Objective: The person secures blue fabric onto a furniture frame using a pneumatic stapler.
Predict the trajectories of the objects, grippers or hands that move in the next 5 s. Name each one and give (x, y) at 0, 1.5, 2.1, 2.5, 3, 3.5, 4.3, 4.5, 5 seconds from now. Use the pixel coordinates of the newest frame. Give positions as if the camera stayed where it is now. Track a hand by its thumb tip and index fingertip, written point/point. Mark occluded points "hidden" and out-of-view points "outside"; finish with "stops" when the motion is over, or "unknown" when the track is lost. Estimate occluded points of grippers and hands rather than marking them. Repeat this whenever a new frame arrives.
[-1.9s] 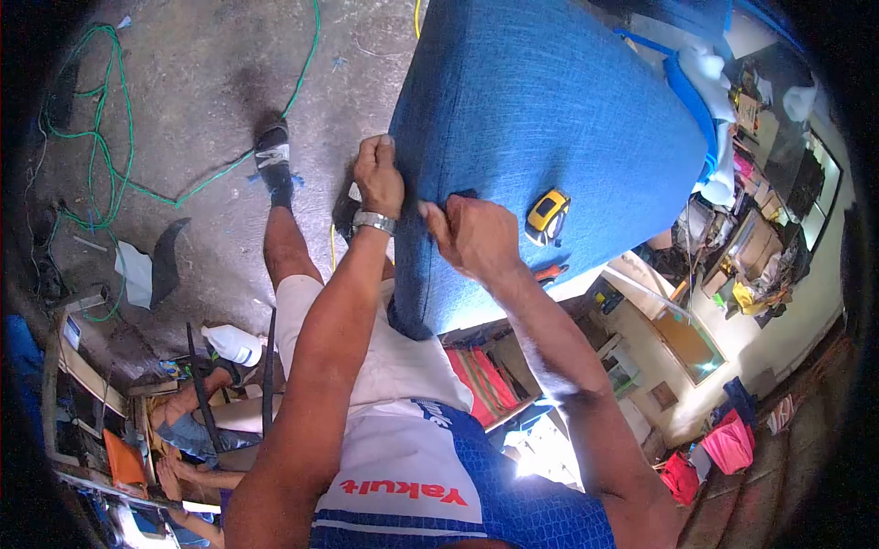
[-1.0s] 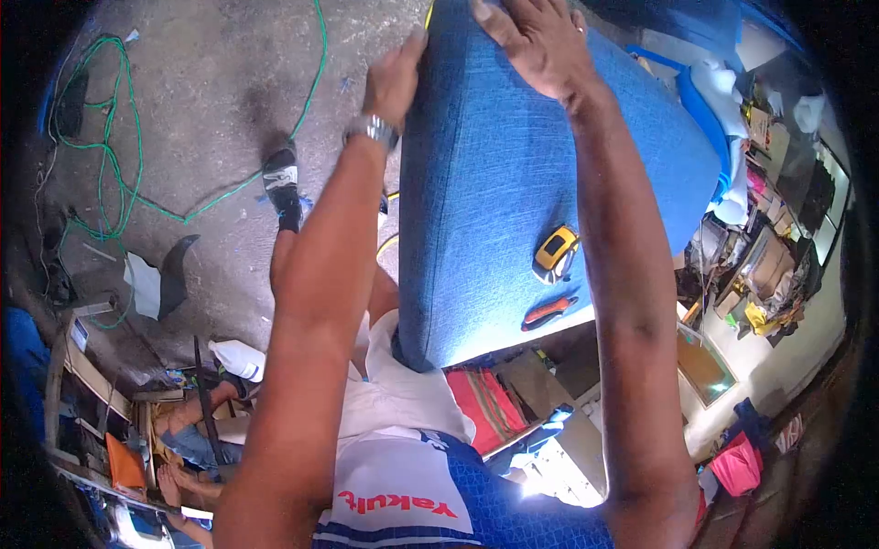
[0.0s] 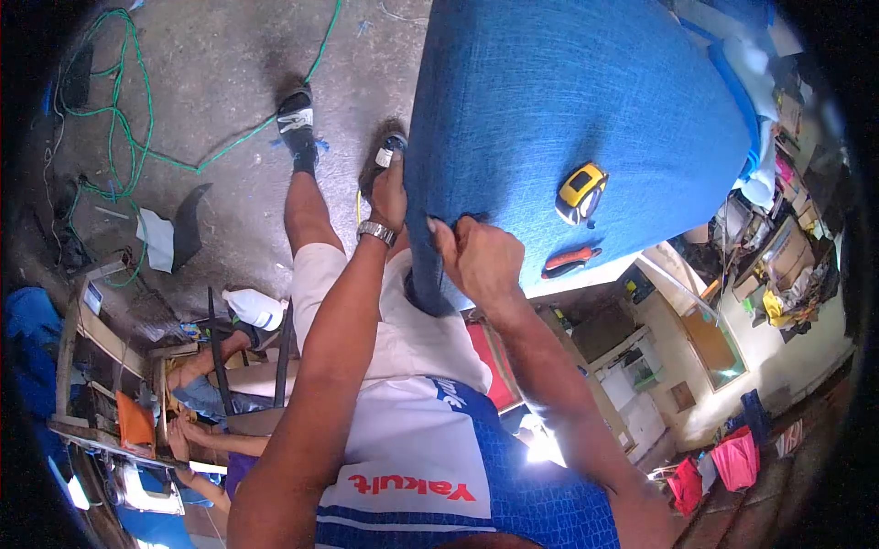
orange pneumatic stapler: hidden hidden hidden hidden hidden hidden (571, 281) (571, 281) (544, 259)
left hand: (392, 151)/(404, 164) (433, 41)/(428, 34) (390, 124)/(406, 124) (398, 163)/(409, 168) (416, 209)/(429, 215) (468, 12)/outside (148, 314)/(158, 328) (168, 316)/(175, 332) (234, 255)/(222, 210)
right hand: (436, 227)/(463, 246) (421, 284)/(416, 256) (442, 305)/(440, 274) (442, 143)/(448, 80) (427, 319)/(418, 294) (420, 319)/(416, 293) (552, 319)/(564, 311) (547, 320)/(557, 316) (547, 250)/(537, 248)

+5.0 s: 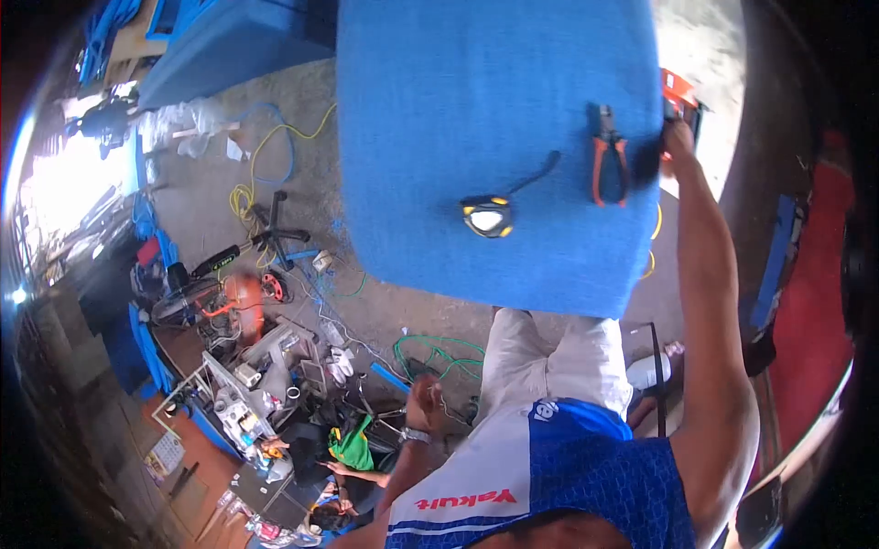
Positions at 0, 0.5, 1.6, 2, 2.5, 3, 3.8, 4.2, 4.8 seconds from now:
orange pneumatic stapler: (679, 121) (693, 297) (466, 289) (470, 251) (474, 259) stops
left hand: (434, 388)/(429, 380) (381, 212)/(357, 186) (399, 236)/(398, 208) (401, 247)/(403, 220) (402, 247)/(406, 221) (418, 264)/(426, 238) (444, 299)/(465, 305) (455, 296)/(474, 299) (443, 315)/(448, 315)
right hand: (664, 116)/(664, 125) (692, 294)/(686, 307) (466, 297)/(470, 288) (469, 259)/(474, 249) (475, 247)/(461, 230) (478, 278)/(472, 264) (497, 281)/(492, 254) (499, 259)/(495, 237) (496, 251)/(491, 231)

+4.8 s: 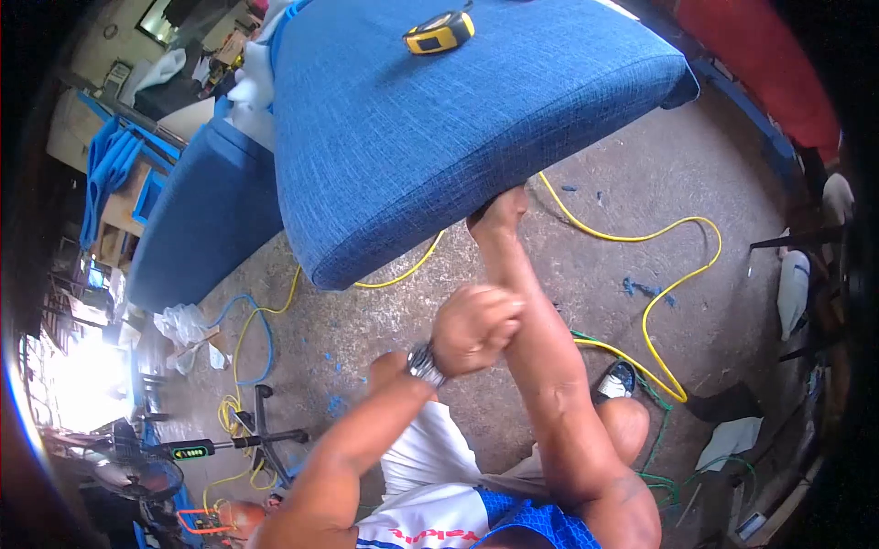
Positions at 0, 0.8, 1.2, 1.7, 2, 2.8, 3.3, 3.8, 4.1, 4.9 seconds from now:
orange pneumatic stapler: (524, 321) (524, 321) (524, 321) (524, 321) (524, 321) (537, 277) (528, 283) (530, 270) (537, 269) (543, 334)
left hand: (511, 325)/(518, 299) (480, 213)/(467, 196) (488, 207)/(479, 189) (477, 209)/(486, 191) (491, 199)/(494, 191) (466, 184)/(475, 175) (449, 186)/(456, 176) (446, 216)/(452, 202) (458, 197)/(462, 183) (451, 234)/(454, 217)
right hand: (516, 162)/(491, 148) (532, 192)/(505, 169) (501, 194)/(494, 181) (505, 252)/(511, 244) (522, 341)/(527, 328) (552, 266)/(533, 264) (552, 271)/(512, 260) (546, 255)/(518, 254) (557, 254)/(519, 254) (485, 278)/(496, 271)

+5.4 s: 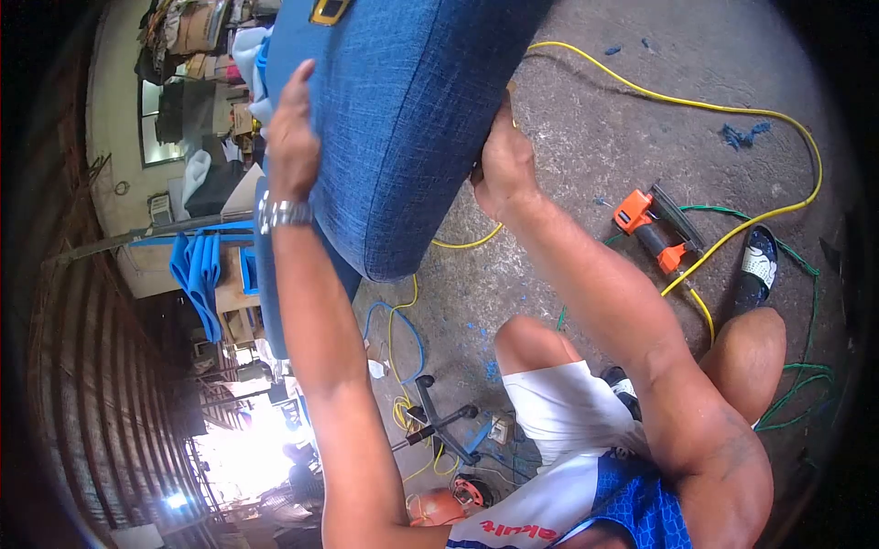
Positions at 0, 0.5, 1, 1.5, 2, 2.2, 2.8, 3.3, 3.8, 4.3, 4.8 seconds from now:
orange pneumatic stapler: (655, 231) (655, 231) (655, 231) (655, 231) (655, 231) (655, 231) (655, 231) (654, 224) (609, 181) (586, 200) (580, 203)
left hand: (295, 93)/(297, 67) (408, 84)/(393, 23) (450, 62)/outside (472, 197)/(494, 146) (525, 207)/(532, 158) (488, 226)/(459, 202) (496, 154)/(476, 149) (476, 172)/(458, 135) (460, 171)/(453, 149) (460, 162)/(448, 153) (518, 212)/(500, 188)
right hand: (499, 92)/(465, 98) (478, 98)/(449, 102) (466, 104)/(442, 109) (477, 107)/(456, 112) (455, 122)/(448, 126) (463, 125)/(458, 124) (533, 126)/(541, 134) (647, 236)/(654, 225) (604, 159)/(590, 179) (606, 164)/(547, 190) (595, 168)/(548, 198)

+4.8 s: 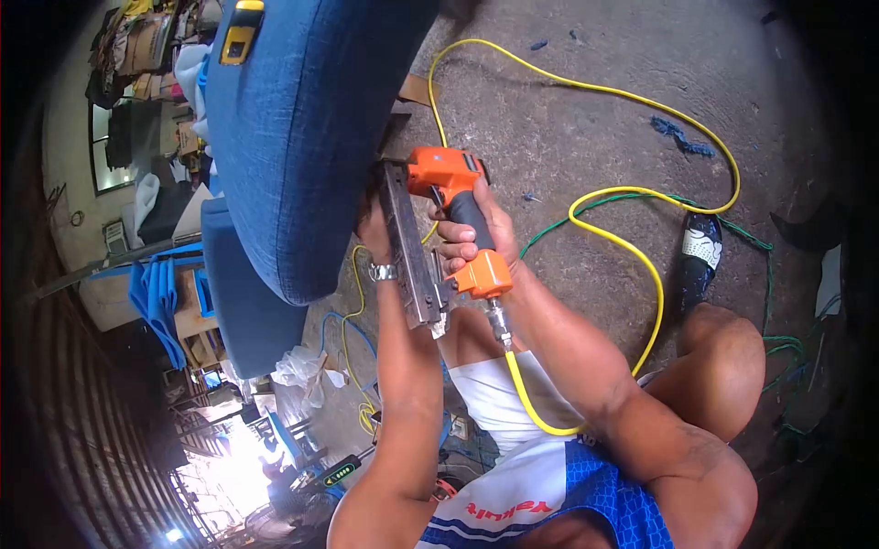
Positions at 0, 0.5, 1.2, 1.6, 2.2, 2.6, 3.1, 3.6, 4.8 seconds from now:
orange pneumatic stapler: (445, 224) (488, 190) (452, 196) (456, 195) (425, 249) (421, 247) (444, 234) (457, 224) (475, 221)
left hand: (411, 229)/(395, 207) (386, 154)/(370, 137) (388, 192)/(388, 183) (213, 328)/(229, 298) (242, 165)/(234, 132) (276, 207)/(251, 154) (324, 218)/(274, 168) (358, 238)/(363, 192) (358, 234)/(350, 189)
right hand: (490, 175)/(441, 212) (542, 154)/(484, 176) (505, 151)/(452, 180) (505, 139)/(473, 173) (445, 199)/(450, 211) (445, 195)/(445, 212) (483, 178)/(449, 205) (502, 169)/(448, 200) (496, 187)/(443, 221)

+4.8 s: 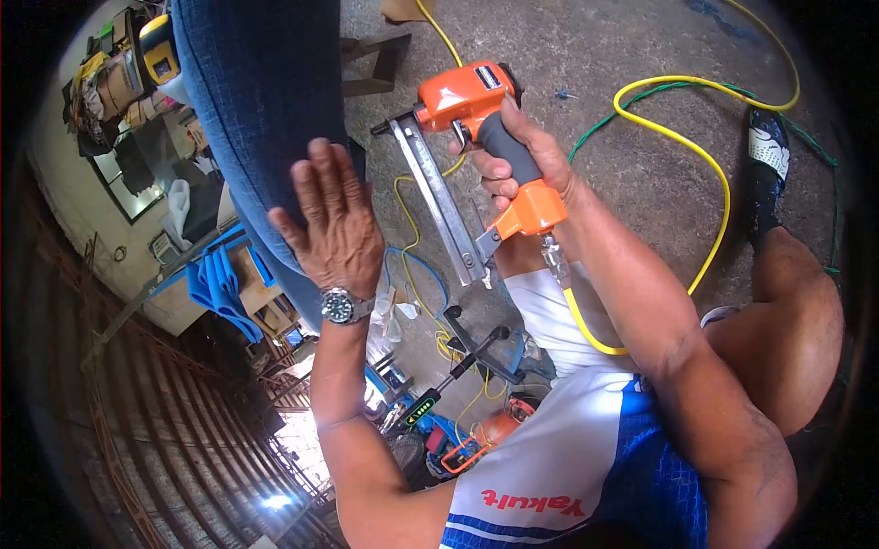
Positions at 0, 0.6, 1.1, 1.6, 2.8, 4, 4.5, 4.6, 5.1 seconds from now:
orange pneumatic stapler: (477, 158) (466, 169) (448, 184) (452, 171) (467, 197) (445, 226) (441, 235) (442, 233) (438, 221)
left hand: (364, 187)/(333, 145) (377, 206)/(360, 173) (376, 215)/(372, 181) (383, 209)/(358, 183) (351, 215)/(295, 201) (377, 245)/(371, 211) (382, 244)/(372, 213) (385, 244)/(372, 213) (392, 243)/(370, 211)
right hand: (513, 95)/(458, 149) (506, 108)/(445, 161) (482, 122)/(432, 174) (487, 109)/(434, 156) (499, 135)/(456, 185) (472, 164)/(438, 218) (465, 177)/(432, 226) (467, 174)/(432, 223) (467, 158)/(433, 210)

